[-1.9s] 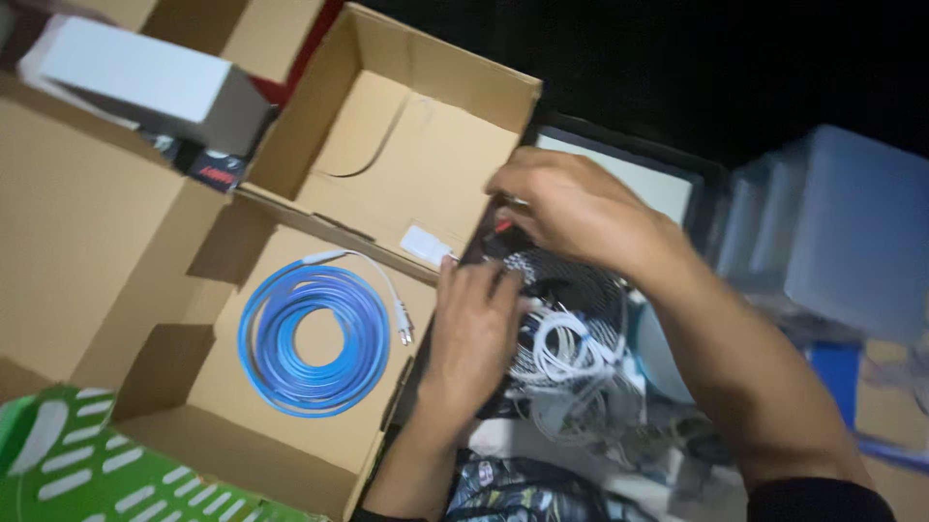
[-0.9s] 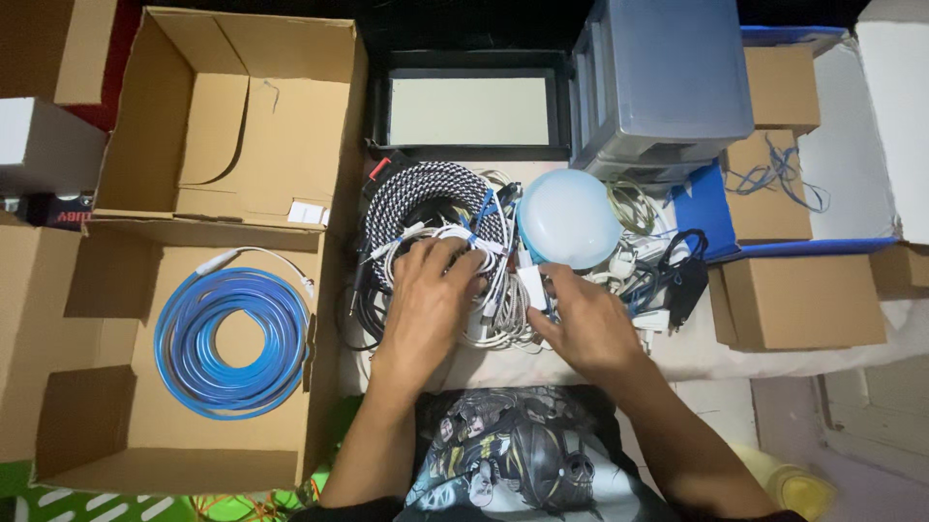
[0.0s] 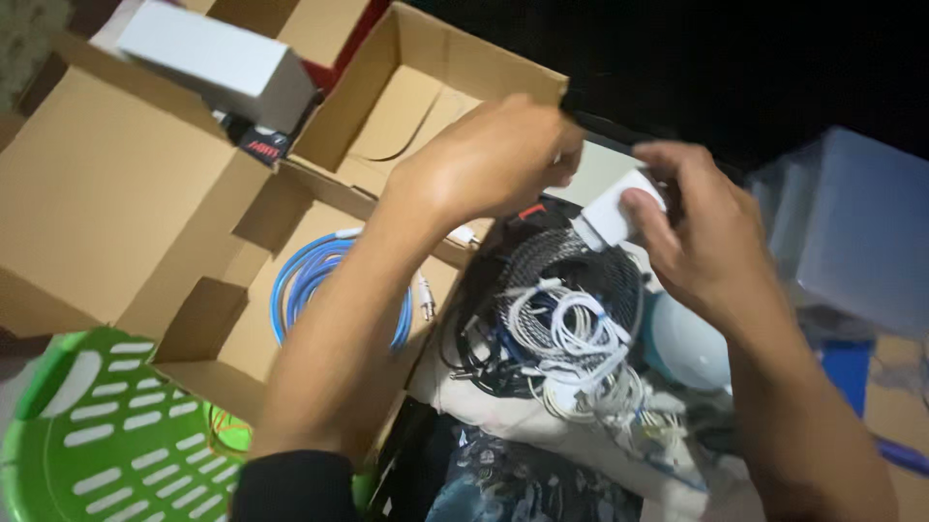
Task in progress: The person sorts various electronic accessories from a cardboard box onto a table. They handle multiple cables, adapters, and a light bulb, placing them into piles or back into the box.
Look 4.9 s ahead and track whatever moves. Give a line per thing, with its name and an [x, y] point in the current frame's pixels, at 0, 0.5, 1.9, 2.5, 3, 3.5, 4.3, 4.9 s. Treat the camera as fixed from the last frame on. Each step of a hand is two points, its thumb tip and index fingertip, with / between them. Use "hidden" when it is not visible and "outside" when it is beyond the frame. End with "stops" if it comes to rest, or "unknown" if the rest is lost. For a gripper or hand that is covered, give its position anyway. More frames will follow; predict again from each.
white USB wall charger: [617, 212] [460, 175] [460, 208] stops
blue solar light bulb: [688, 342] [688, 342] [688, 342] [688, 342] [688, 342] [688, 342] [719, 350] [721, 346]
left hand: [558, 167]/[557, 169] [430, 232]/[423, 232] [529, 369]/[548, 357] [558, 416]/[566, 394] [569, 422]/[581, 413] [673, 478]/[701, 470] [724, 375]/[737, 341] [760, 337]/[756, 304]
right hand: [627, 196]/[648, 155] [443, 158]/[438, 146] [625, 333]/[624, 319] [639, 437]/[631, 413] [615, 455]/[622, 434] [815, 505]/[821, 499] [767, 411]/[798, 401] [748, 403]/[793, 391]

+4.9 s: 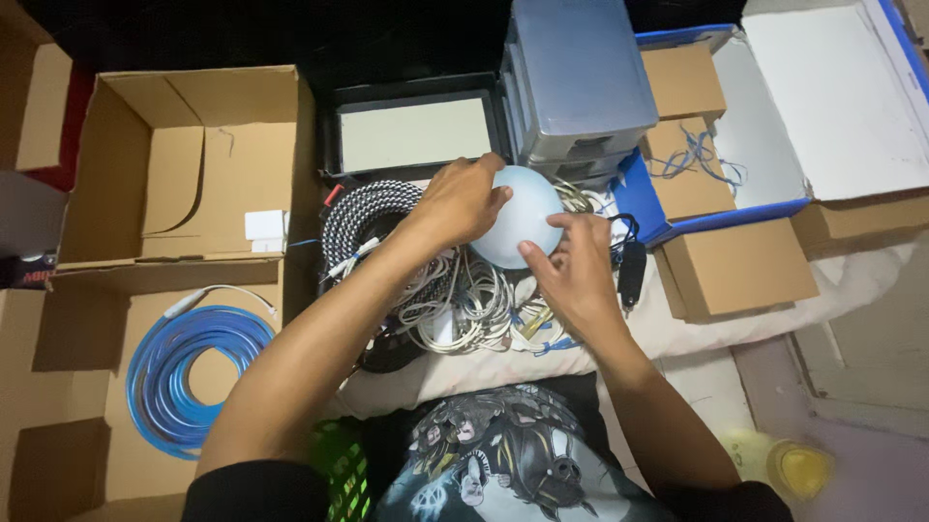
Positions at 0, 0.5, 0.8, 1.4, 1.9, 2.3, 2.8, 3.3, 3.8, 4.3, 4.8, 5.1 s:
blue solar light bulb: [517, 216] [466, 169] [268, 122] [173, 194] [166, 221] [159, 228] [168, 224] [136, 218] [133, 225] [147, 228] [154, 223] [154, 223]
left hand: [508, 192]/[499, 168] [415, 185]/[381, 110] [195, 150]/[109, 89] [71, 274]/[62, 249] [102, 319]/[77, 280] [127, 321]/[99, 271] [139, 312]/[112, 262] [132, 313]/[101, 259] [136, 313]/[107, 260] [137, 305]/[108, 260] [161, 303]/[139, 262] [279, 318]/[291, 288]
right hand: [524, 247]/[551, 218] [443, 250]/[495, 130] [247, 234]/[167, 50] [153, 240]/[83, 151] [149, 265]/[85, 188] [128, 230]/[90, 177] [115, 229]/[136, 186] [114, 243]/[74, 170] [107, 241]/[60, 234] [161, 248]/[102, 227] [133, 183]/[101, 148] [303, 182]/[300, 163]

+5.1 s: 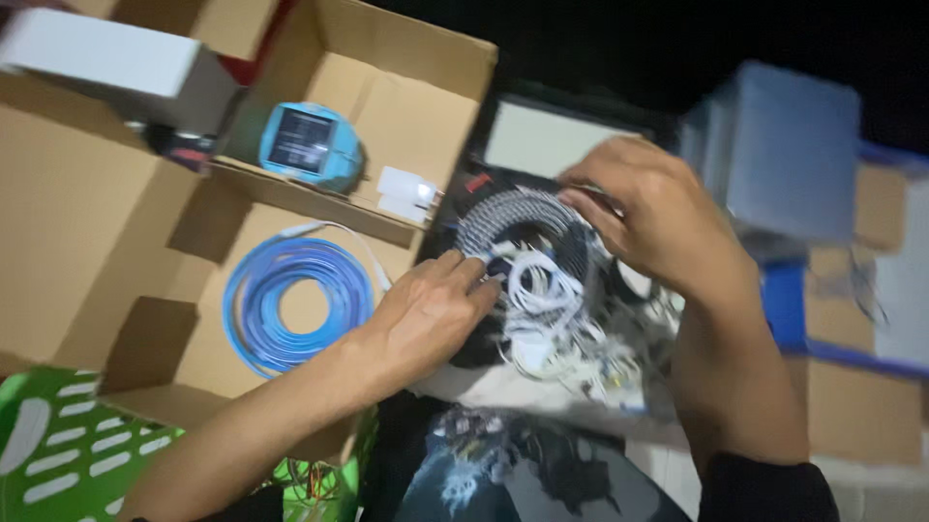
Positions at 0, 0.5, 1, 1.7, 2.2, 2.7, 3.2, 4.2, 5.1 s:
white universal plug adapter: [531, 352] [531, 352] [531, 352] [531, 352] [531, 352] [531, 352] [542, 353] [537, 358] [563, 367]
left hand: [467, 309]/[488, 286] [576, 343]/[590, 336] [539, 328]/[590, 305] [528, 374]/[543, 357] [533, 366]/[536, 354] [509, 371]/[510, 355] [525, 376]/[518, 359] [519, 370]/[531, 338] [550, 392]/[539, 361]
right hand: [565, 202]/[568, 182] [670, 320]/[672, 312] [601, 369]/[601, 354] [544, 399]/[558, 358] [558, 385]/[564, 370] [560, 379]/[568, 356] [549, 378]/[566, 350] [545, 388]/[557, 360] [568, 394]/[568, 349]

